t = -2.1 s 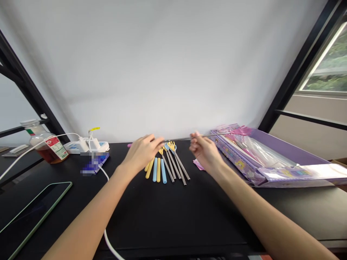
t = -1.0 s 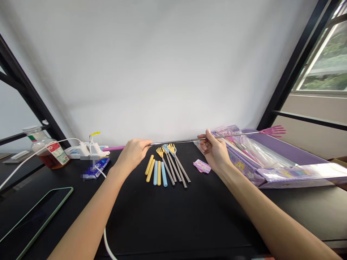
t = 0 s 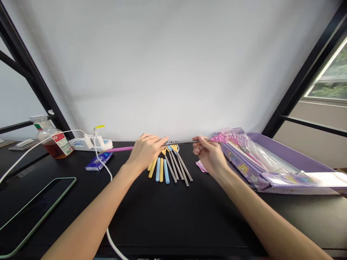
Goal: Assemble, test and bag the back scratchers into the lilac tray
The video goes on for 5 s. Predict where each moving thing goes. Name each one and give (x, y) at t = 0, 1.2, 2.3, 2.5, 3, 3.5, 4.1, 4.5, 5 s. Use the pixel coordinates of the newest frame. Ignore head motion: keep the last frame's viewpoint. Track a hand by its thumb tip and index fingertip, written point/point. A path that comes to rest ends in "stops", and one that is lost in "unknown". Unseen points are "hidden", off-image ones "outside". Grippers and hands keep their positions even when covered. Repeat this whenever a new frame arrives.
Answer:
pink telescopic back scratcher: (173, 143) (182, 147) (185, 140) (175, 143) (175, 143) (200, 137) (188, 142) (184, 140) (183, 147)
left hand: (164, 144)/(167, 141) (176, 148)/(174, 151) (165, 146)/(164, 143) (175, 146)/(177, 142) (165, 144)/(165, 147) (159, 143)/(157, 142) (167, 147)/(167, 148) (167, 146)/(166, 144) (181, 150)/(176, 155)
right hand: (198, 136)/(195, 139) (187, 142)/(189, 145) (220, 127)/(221, 133) (212, 127)/(205, 136) (203, 130)/(200, 140) (224, 126)/(219, 135) (204, 134)/(202, 140) (214, 129)/(213, 135) (191, 142)/(193, 148)

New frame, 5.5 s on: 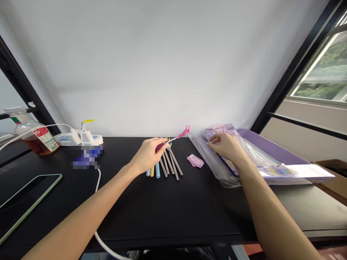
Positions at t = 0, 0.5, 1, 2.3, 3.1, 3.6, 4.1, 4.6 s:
pink telescopic back scratcher: (172, 139) (179, 152) (179, 150) (179, 143) (182, 154) (180, 158) (181, 160) (183, 161)
clear plastic sleeve: hidden (215, 164) (216, 162) (187, 165) (139, 140) (136, 142) (133, 145) (133, 147)
left hand: (167, 145)/(170, 145) (172, 157)/(174, 154) (170, 155)/(173, 152) (176, 147)/(176, 148) (161, 142)/(150, 124) (159, 138)/(156, 136) (160, 142)/(159, 137) (162, 144)/(160, 142)
right hand: (205, 143)/(208, 142) (215, 150)/(211, 146) (216, 149)/(215, 145) (177, 139)/(177, 145) (180, 156)/(176, 151) (180, 159)/(181, 161) (178, 160)/(179, 164) (181, 162)/(181, 165)

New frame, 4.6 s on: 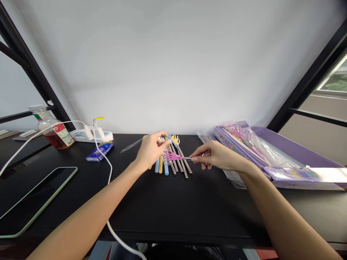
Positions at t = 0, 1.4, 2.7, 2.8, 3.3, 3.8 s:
pink telescopic back scratcher: (192, 159) (189, 150) (159, 133) (161, 134) (161, 136) (166, 135)
clear plastic sleeve: (142, 143) (147, 142) (155, 130) (157, 131) (162, 137) (166, 135)
left hand: (171, 141)/(169, 139) (175, 140)/(173, 130) (173, 134)/(169, 125) (178, 138)/(176, 131) (172, 136)/(170, 128) (186, 159)/(180, 136)
right hand: (191, 160)/(190, 163) (185, 151)/(191, 150) (181, 153)/(185, 155) (180, 153)/(188, 156) (187, 162)/(184, 156) (182, 154)/(189, 154)

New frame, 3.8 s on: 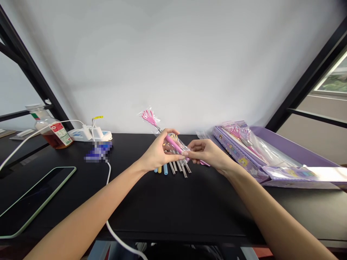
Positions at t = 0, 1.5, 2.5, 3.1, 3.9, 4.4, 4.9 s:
pink telescopic back scratcher: (165, 135) (190, 195) (193, 203) (192, 201) (192, 198) (201, 175) (194, 169)
clear plastic sleeve: (165, 135) (192, 199) (193, 203) (192, 201) (193, 202) (204, 178) (197, 169)
small pink label card: hidden (204, 154) (178, 146) (173, 150) (174, 153) (166, 141) (160, 136)
left hand: (186, 158)/(179, 135) (174, 143)/(172, 147) (179, 138)/(179, 146) (175, 135)/(174, 143) (176, 146)/(173, 145) (180, 150)/(175, 135) (174, 145)/(169, 129)
right hand: (182, 154)/(188, 154) (205, 155)/(210, 156) (189, 144)/(183, 144) (181, 151)/(171, 146) (179, 170)/(192, 169) (181, 157)/(188, 159) (182, 158)/(186, 161)

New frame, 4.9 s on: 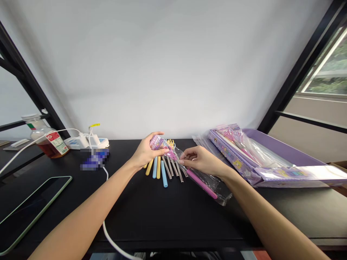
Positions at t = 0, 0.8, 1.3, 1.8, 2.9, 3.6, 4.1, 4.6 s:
pink telescopic back scratcher: (190, 173) (247, 131) (251, 149) stops
clear plastic sleeve: (192, 173) (245, 128) (250, 147) stops
small pink label card: (157, 142) (226, 99) (232, 126) stops
yellow claw on telescopic metal rod: (181, 159) (181, 159) (181, 159) (181, 159) (185, 143) (199, 130) (205, 141) (197, 140)
yellow handle grip: hidden (151, 157) (151, 157) (151, 157) (150, 145) (160, 144) (163, 147) (166, 147)
left hand: (170, 150)/(165, 135) (217, 142)/(212, 137) (247, 158)/(246, 154) (184, 145)/(183, 148) (150, 149)/(155, 147) (165, 146)/(167, 142) (168, 148)/(170, 145) (169, 148)/(171, 147)
right hand: (178, 163)/(182, 166) (242, 136)/(245, 130) (254, 151)/(252, 143) (191, 151)/(191, 149) (180, 143)/(184, 142) (190, 131)/(192, 132) (191, 143)/(194, 145) (189, 139)/(189, 139)

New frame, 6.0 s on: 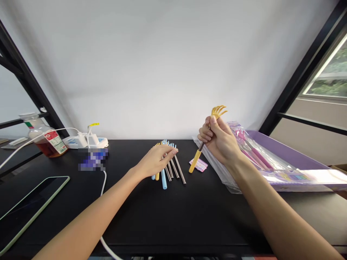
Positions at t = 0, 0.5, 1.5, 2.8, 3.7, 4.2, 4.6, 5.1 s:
yellow claw on telescopic metal rod: (209, 131) (198, 132) (200, 140) (186, 138) (196, 135) (197, 136) (180, 139) (176, 139)
yellow handle grip: (195, 161) (190, 162) (191, 164) (166, 150) (137, 144) (116, 142) (101, 146) (96, 147)
left hand: (178, 150)/(176, 159) (178, 151)/(168, 162) (177, 155)/(178, 158) (177, 150)/(181, 144) (151, 144)/(152, 147) (149, 140)/(150, 141) (158, 142)/(168, 143) (148, 141)/(152, 144)
right hand: (212, 113)/(210, 124) (198, 121)/(198, 136) (203, 131)/(202, 146) (202, 141)/(199, 138) (214, 129)/(215, 131) (223, 126)/(220, 133) (227, 125)/(212, 136) (243, 123)/(231, 133)

